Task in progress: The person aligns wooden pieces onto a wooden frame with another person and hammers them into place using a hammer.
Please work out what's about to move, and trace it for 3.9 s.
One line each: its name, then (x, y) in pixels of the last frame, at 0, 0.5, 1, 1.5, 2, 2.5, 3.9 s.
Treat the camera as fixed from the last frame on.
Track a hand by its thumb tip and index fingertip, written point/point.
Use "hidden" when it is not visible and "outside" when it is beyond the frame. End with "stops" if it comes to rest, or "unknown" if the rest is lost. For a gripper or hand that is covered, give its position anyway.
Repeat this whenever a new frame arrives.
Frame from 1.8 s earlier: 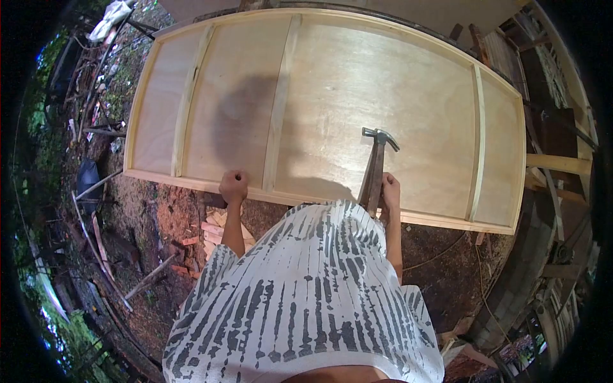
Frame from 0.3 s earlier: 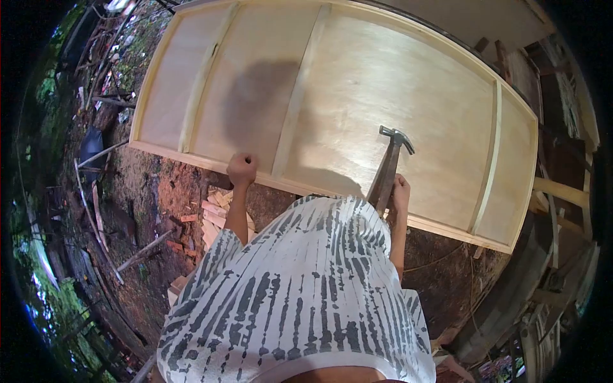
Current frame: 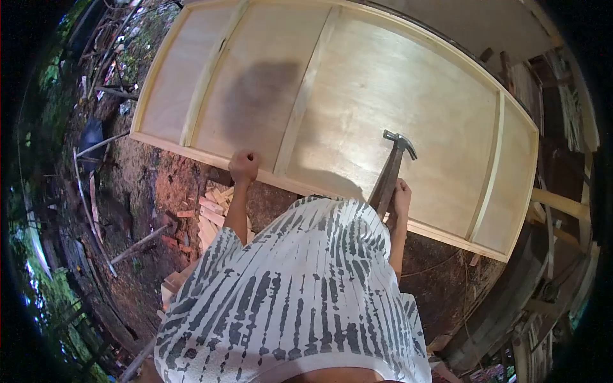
left hand: (254, 153)/(251, 155) (256, 153)/(253, 155) (256, 153)/(252, 155) (261, 151)/(254, 135) (277, 139)/(273, 117) (276, 140)/(273, 119) (274, 135)/(262, 115)

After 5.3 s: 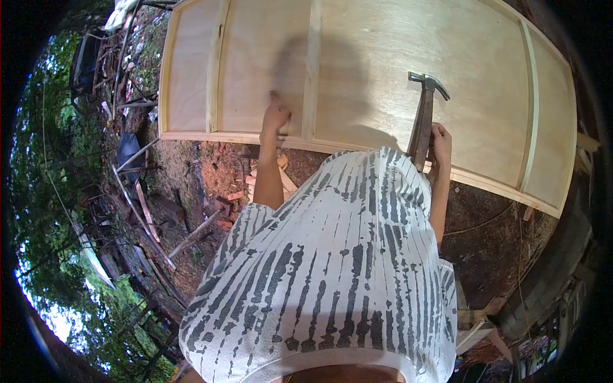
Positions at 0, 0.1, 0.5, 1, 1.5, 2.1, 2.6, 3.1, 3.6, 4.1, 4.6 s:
left hand: (289, 111)/(270, 92) (289, 112)/(273, 91) (294, 108)/(290, 81) stops

